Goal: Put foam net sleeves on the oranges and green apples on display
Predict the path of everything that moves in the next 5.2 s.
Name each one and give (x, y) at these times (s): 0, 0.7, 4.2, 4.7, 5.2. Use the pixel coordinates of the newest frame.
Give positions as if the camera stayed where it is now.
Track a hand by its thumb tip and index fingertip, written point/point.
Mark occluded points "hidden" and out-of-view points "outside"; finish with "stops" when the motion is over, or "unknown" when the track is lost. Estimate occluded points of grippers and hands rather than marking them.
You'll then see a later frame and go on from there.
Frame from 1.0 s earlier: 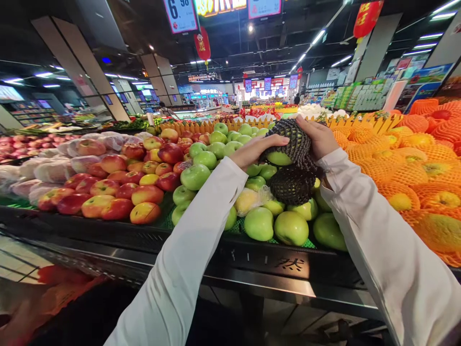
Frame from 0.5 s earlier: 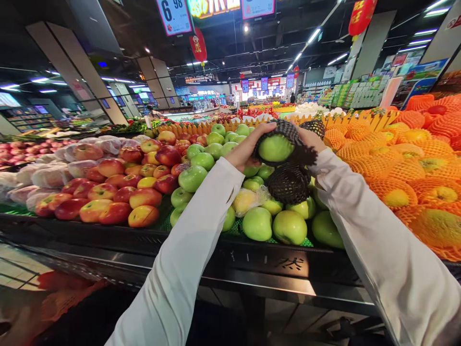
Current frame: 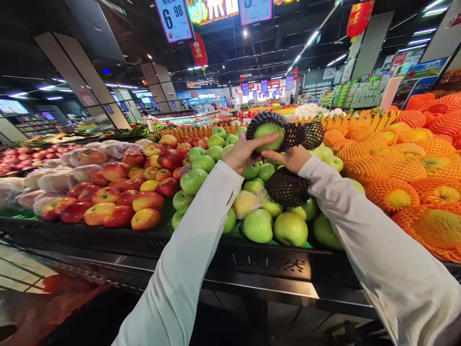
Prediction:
green apple: (268, 136) (258, 143) (258, 148) stops
black foam net sleeve: (272, 125) (263, 140) (252, 156) stops
green apple: hidden hidden (183, 206) (246, 163) (297, 128)
black foam net sleeve: hidden hidden (207, 223) (248, 174) (280, 136)
left hand: (277, 127)/(266, 127) (263, 153)/(248, 130) (149, 204)/(192, 201) unknown
right hand: (257, 156)/(258, 129) (273, 145)/(288, 115) unknown

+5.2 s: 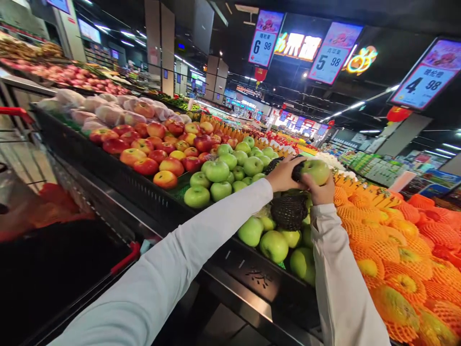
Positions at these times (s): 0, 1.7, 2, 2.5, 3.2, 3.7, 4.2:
green apple: (315, 173) (298, 171) (279, 158) (281, 166) (275, 154) (286, 172) (287, 166)
black foam net sleeve: (299, 172) (307, 171) (303, 168) (300, 174) (296, 163) (308, 167) (282, 197)
left hand: (302, 184)/(310, 159) (303, 163)/(300, 167) (291, 164)/(282, 155) (295, 171)/(284, 165) (290, 155)/(276, 148) (298, 157)/(294, 160) (295, 157)/(298, 163)

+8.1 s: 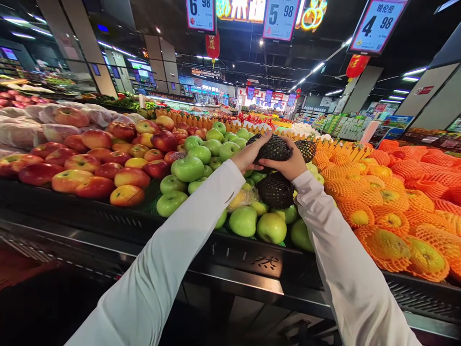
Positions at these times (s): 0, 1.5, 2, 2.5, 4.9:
green apple: (272, 151) (281, 147) (248, 138) (223, 131) (228, 133)
black foam net sleeve: (272, 151) (283, 147) (248, 136) (220, 128) (226, 133)
left hand: (277, 129)/(274, 147) (281, 168)/(291, 133) unknown
right hand: (260, 162)/(274, 139) (289, 131)/(281, 141) (298, 127)/(292, 134) (298, 127)/(292, 134) unknown

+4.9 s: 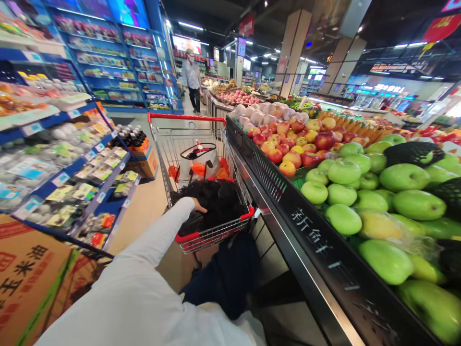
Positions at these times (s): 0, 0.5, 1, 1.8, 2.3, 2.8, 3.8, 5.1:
black foam net sleeve: hidden hidden (283, 158) (430, 193) (393, 174) stops

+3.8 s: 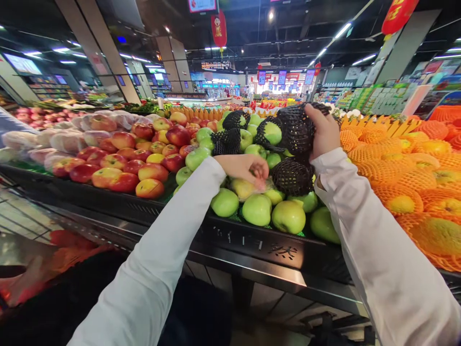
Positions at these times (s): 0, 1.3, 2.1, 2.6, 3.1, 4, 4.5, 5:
black foam net sleeve: hidden (317, 119) (326, 124) (312, 126) (279, 168) (284, 147) stops
green apple: (256, 210) (258, 210) (269, 165) (269, 159) (262, 159) (259, 148) (259, 141) (252, 143)
left hand: (267, 189)/(266, 179) (249, 228)/(268, 201) (264, 181)/(274, 154) (271, 174)/(268, 151) (270, 175)/(275, 152) (268, 168)/(268, 131) (270, 158)/(262, 124) (255, 136)/(261, 137)

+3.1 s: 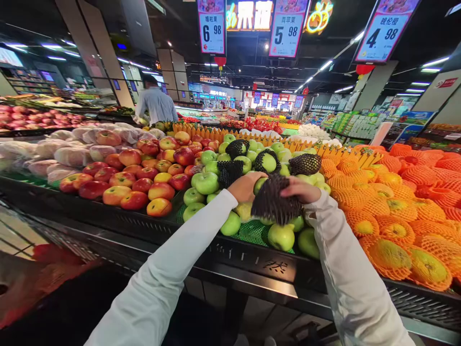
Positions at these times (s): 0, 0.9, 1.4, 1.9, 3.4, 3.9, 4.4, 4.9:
black foam net sleeve: (275, 200) (279, 180) (279, 178) (279, 177) (260, 176) (254, 174) (257, 177) (258, 179)
green apple: (260, 185) (258, 178) (259, 175) (255, 178) (256, 185) (256, 182) stops
left hand: (266, 199)/(270, 180) (265, 195)/(266, 165) (268, 190)/(261, 161) (258, 175)/(261, 173) (253, 165)/(261, 175) unknown
right hand: (277, 189)/(272, 192) (277, 169)/(280, 170) unknown

